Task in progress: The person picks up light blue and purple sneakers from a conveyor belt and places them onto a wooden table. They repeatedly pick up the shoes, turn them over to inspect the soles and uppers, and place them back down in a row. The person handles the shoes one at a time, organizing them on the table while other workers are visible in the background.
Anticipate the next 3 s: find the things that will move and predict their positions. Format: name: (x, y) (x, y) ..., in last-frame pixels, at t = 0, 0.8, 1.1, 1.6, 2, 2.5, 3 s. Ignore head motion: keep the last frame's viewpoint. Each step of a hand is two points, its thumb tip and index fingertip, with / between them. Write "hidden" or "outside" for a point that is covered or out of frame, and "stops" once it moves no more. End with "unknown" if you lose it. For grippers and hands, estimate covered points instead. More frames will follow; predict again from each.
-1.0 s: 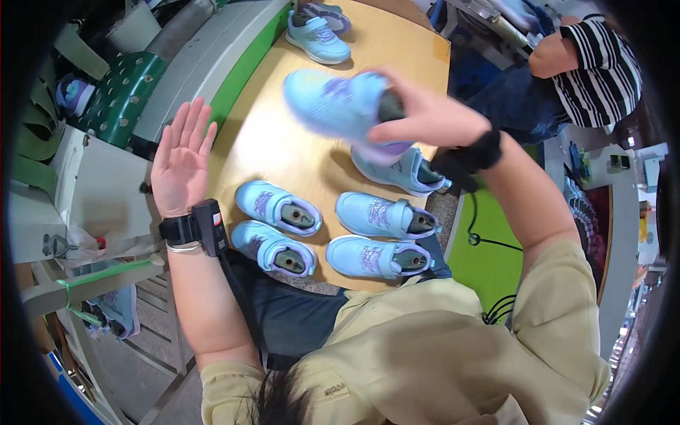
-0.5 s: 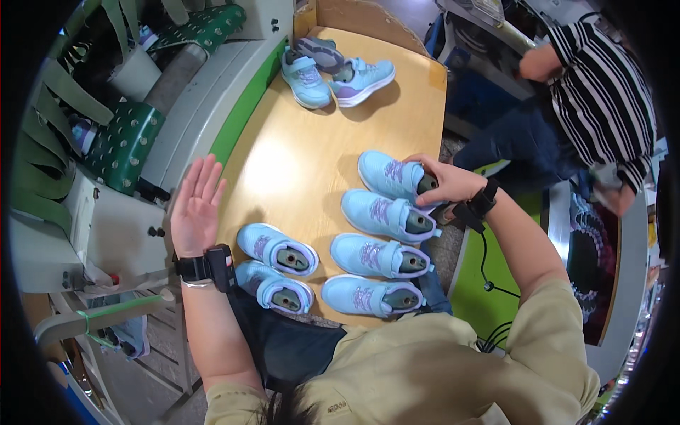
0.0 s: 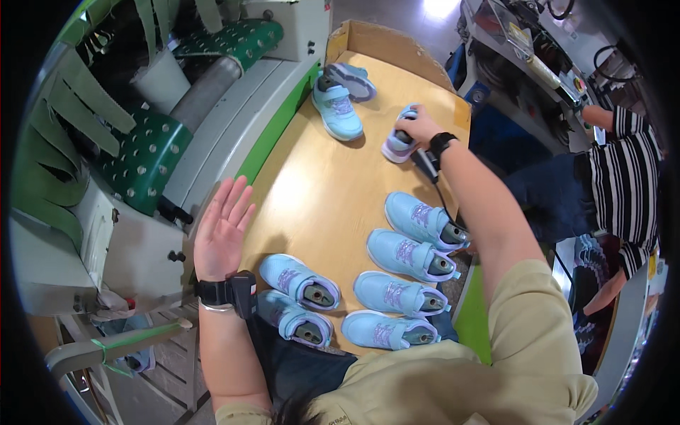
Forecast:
light blue and purple sneaker: (402, 136) (424, 190) stops
light blue and purple sneaker: (337, 108) (329, 112) (320, 150) (322, 193) stops
light blue and purple sneaker: (352, 81) (352, 81) (352, 81) (348, 82) outside (324, 309) (221, 212)
left hand: (211, 203)/(229, 179) (223, 204)/(243, 181) (217, 206)/(234, 183) (227, 208)/(243, 185) (235, 207)/(251, 185) (300, 251)/(348, 257) (179, 237)/(231, 184)
right hand: (396, 126)/(409, 108) (344, 107)/(355, 85) (339, 156)/(315, 133) (357, 94)/(368, 88) (452, 5)/outside (419, 291)/(403, 290) (439, 230)/(430, 205)

